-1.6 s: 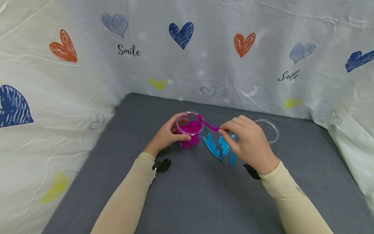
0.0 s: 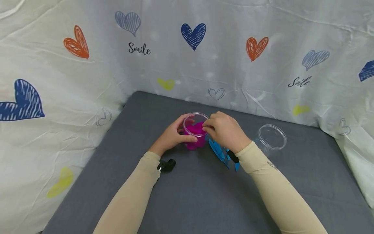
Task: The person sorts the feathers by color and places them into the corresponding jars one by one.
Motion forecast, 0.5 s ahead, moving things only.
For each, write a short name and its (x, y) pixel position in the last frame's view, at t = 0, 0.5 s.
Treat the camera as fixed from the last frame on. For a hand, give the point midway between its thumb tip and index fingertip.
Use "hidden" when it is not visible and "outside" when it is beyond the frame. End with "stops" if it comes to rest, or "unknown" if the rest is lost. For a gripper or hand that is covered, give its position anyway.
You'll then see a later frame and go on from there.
right hand: (193, 129) (222, 125)

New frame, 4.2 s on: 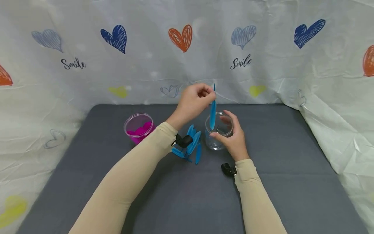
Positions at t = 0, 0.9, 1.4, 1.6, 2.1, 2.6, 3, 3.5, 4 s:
blue feather: (213, 113) (213, 127) (217, 132) (215, 136) stops
left hand: (202, 97) (204, 116) (204, 120) (202, 120) (184, 134) (177, 150) (178, 153) (179, 153) (179, 149)

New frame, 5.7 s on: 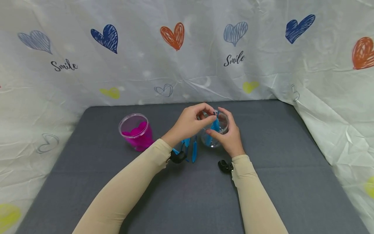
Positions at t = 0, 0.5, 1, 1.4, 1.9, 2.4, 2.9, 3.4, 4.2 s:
narrow blue feather: (195, 151) (195, 151) (195, 151) (195, 151) (195, 151) (195, 151) (195, 152) (188, 151) (193, 124)
left hand: (204, 116) (206, 119) (203, 118) (197, 119) (182, 128) (182, 137) (183, 137) (182, 136) (182, 109)

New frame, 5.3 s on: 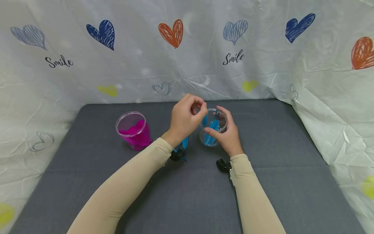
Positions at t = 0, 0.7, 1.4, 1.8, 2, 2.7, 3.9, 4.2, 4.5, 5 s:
narrow blue feather: (205, 120) (208, 130) (209, 134) (209, 134) (209, 134) hidden hidden hidden hidden hidden
blue feather: (186, 141) (186, 141) (186, 141) (186, 141) (186, 141) (185, 136) (178, 132) (178, 133) (178, 135) (177, 118)
left hand: (193, 106) (196, 116) (192, 117) (185, 122) (180, 130) (174, 153) (177, 148) (181, 142) (182, 134) (181, 119)

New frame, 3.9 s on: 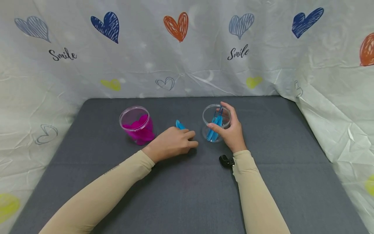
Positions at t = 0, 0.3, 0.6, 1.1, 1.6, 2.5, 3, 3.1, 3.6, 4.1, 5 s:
blue feather: (182, 127) (182, 129) (182, 130) (182, 113) (200, 108) (221, 115) (223, 117) (222, 119) (218, 124) (216, 128) hidden
left hand: (180, 144) (184, 137) (186, 130) (185, 114) (188, 99) (211, 104) (213, 106) (212, 106) (207, 107) (191, 114) (174, 144)

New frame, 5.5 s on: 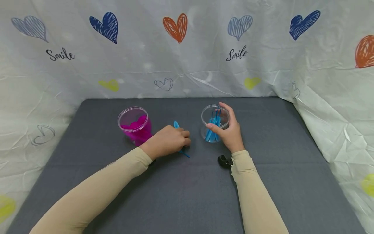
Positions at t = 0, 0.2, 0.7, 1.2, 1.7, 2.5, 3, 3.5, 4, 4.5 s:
blue feather: (177, 127) (179, 126) (173, 126) (183, 121) (194, 115) (206, 112) (209, 119) (210, 125) (210, 132) (210, 132)
left hand: (173, 143) (173, 143) (175, 141) (181, 128) (190, 115) (195, 102) (199, 109) (199, 115) (196, 116) (188, 125)

